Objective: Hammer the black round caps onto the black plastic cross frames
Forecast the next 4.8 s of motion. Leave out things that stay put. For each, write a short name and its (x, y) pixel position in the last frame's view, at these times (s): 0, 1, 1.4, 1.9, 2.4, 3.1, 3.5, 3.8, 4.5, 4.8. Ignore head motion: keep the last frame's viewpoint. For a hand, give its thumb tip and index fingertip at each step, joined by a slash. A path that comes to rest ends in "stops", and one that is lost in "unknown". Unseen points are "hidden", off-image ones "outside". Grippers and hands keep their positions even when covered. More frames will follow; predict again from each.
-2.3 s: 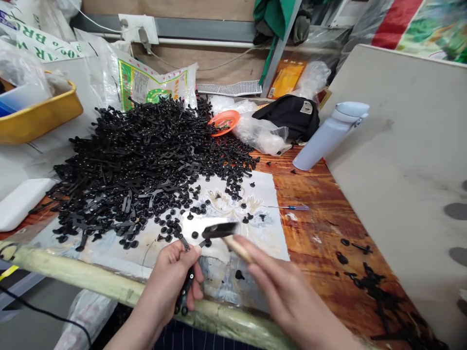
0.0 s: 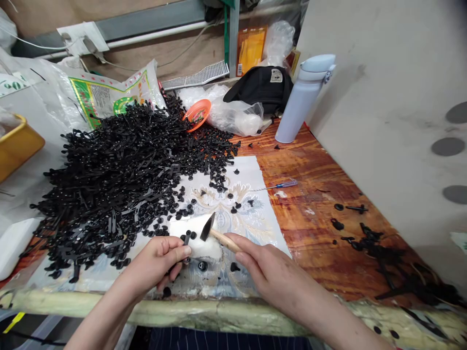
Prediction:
wooden-handled hammer: (228, 242) (228, 242) (226, 236) (224, 239) (220, 236) (207, 240) (213, 238) (225, 226) (224, 245) (215, 250)
black plastic cross frame: (185, 256) (186, 255) (185, 254) (185, 255) (186, 252) (184, 260) (186, 259) (191, 276) (181, 263) (169, 266)
left hand: (194, 247)/(179, 265) (196, 247)/(179, 265) (194, 247)/(179, 265) (194, 246)/(180, 266) (196, 248)/(181, 265) (195, 250)/(176, 266) (194, 251)/(178, 266) (196, 268)/(175, 283) (192, 282)/(193, 264) (168, 265)/(170, 268)
right hand: (241, 255)/(224, 237) (242, 255)/(224, 236) (239, 251)/(221, 231) (239, 253)/(220, 233) (233, 250)/(215, 227) (224, 251)/(205, 231) (226, 247)/(212, 233) (205, 245)/(209, 237) (200, 271)/(210, 268) (196, 273)/(203, 264)

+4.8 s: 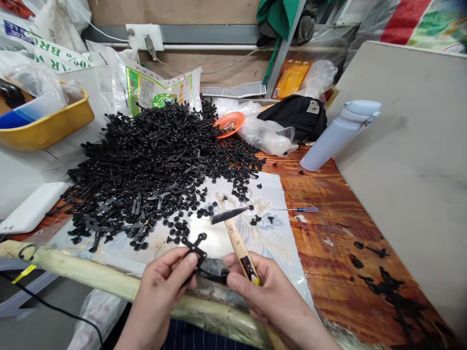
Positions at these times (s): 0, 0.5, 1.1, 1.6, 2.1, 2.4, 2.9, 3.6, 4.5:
wooden-handled hammer: (242, 253) (210, 229) (250, 237) (254, 241) (253, 242) (255, 247) (255, 247) (244, 252) (256, 251)
black plastic cross frame: (196, 257) (180, 267) (204, 258) (207, 256) (207, 256) (207, 257) (207, 256) (205, 254) (220, 284)
left hand: (199, 255)/(196, 259) (184, 257)/(180, 266) (208, 246)/(193, 265) (213, 246)/(198, 264) (212, 244)/(198, 263) (214, 245)/(201, 264) (211, 246)/(199, 265) (210, 246)/(198, 264) (227, 293)/(220, 281)
right hand: (225, 270)/(225, 263) (211, 242)/(204, 243) (253, 245)/(258, 267) (256, 250)/(256, 271) (256, 255)/(260, 277) (257, 258)/(260, 279) (262, 268)/(245, 236) (256, 270)/(239, 243) (234, 269)/(236, 274)

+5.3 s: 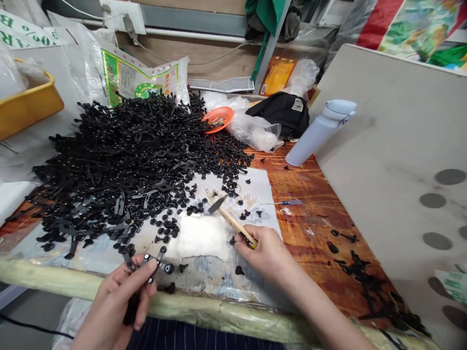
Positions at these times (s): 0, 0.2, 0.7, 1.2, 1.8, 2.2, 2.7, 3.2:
wooden-handled hammer: (240, 228) (216, 223) (231, 232) (243, 234) (242, 234) (243, 237) (240, 236) (222, 240)
black plastic cross frame: (146, 269) (161, 262) (177, 255) (188, 244) (189, 245) (191, 244) (191, 244) (185, 247)
black round cap: (169, 268) (182, 264) (194, 257) (205, 247) (205, 246) (207, 247) (207, 246) (202, 250)
black round cap: (233, 241) (211, 232) (201, 233) stops
left hand: (160, 258)/(150, 267) (170, 252)/(159, 261) (186, 243)/(175, 255) (200, 235)/(190, 257) (199, 236)/(186, 249) (202, 236)/(189, 245) (203, 236)/(188, 245) (199, 237)/(188, 249)
right hand: (239, 239)/(242, 249) (221, 235)/(221, 242) (226, 240)/(225, 237) (244, 242)/(239, 249) (244, 243)/(234, 238) (244, 246)/(233, 247) (243, 248)/(228, 240) (239, 254)/(222, 231)

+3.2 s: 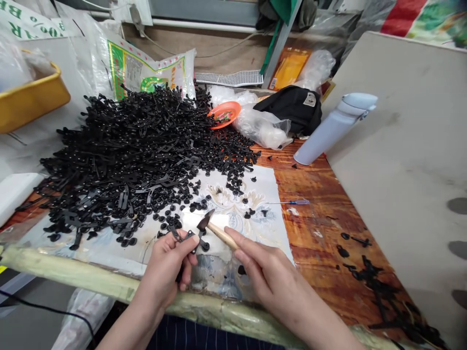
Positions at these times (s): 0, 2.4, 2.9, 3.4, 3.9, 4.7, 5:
wooden-handled hammer: (225, 238) hidden (267, 210) stops

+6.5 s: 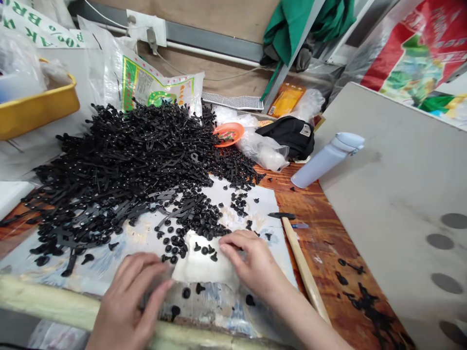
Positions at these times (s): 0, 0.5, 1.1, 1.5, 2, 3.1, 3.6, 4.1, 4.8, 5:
black plastic cross frame: hidden hidden hidden hidden hidden hidden (183, 208) (197, 228) (211, 315) (223, 341)
left hand: (164, 282)/(168, 271) (169, 291)/(173, 293) (191, 261)/(192, 262) (187, 263)/(193, 268) (194, 261)/(198, 263) (179, 335)/(187, 308) unknown
right hand: (222, 246)/(217, 250) (222, 247)/(215, 252) (218, 245)/(215, 249) (199, 250)/(194, 257) (234, 233)/(228, 235) (219, 265)/(213, 272) (189, 231)/(178, 224) (217, 195)/(206, 208) (234, 293)/(226, 294) (230, 290)/(223, 294)

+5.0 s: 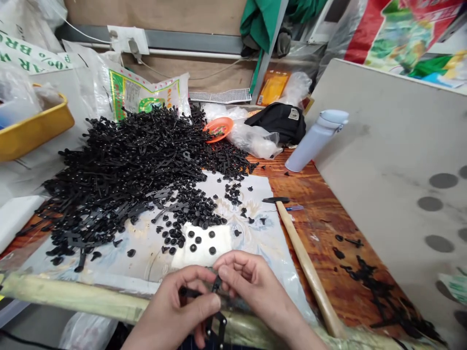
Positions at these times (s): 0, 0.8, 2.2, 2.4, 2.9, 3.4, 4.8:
wooden-handled hammer: (304, 259) (304, 259) (303, 252) (301, 249) (273, 247) (243, 248) (242, 249)
black plastic cross frame: (212, 309) (197, 295) (208, 284) (208, 283) (211, 285) (210, 291) (206, 289)
left hand: (225, 293)/(218, 284) (206, 265)/(201, 277) (214, 254)/(210, 264) (213, 255)/(210, 264) (219, 260)/(212, 269) (216, 255)/(213, 272) (211, 257)/(207, 269)
right hand: (216, 265)/(215, 272) (270, 233)/(271, 223) (287, 236)/(274, 238) (286, 236)/(274, 239) (270, 257)/(257, 263) (257, 260)/(236, 244) (251, 261)/(237, 256)

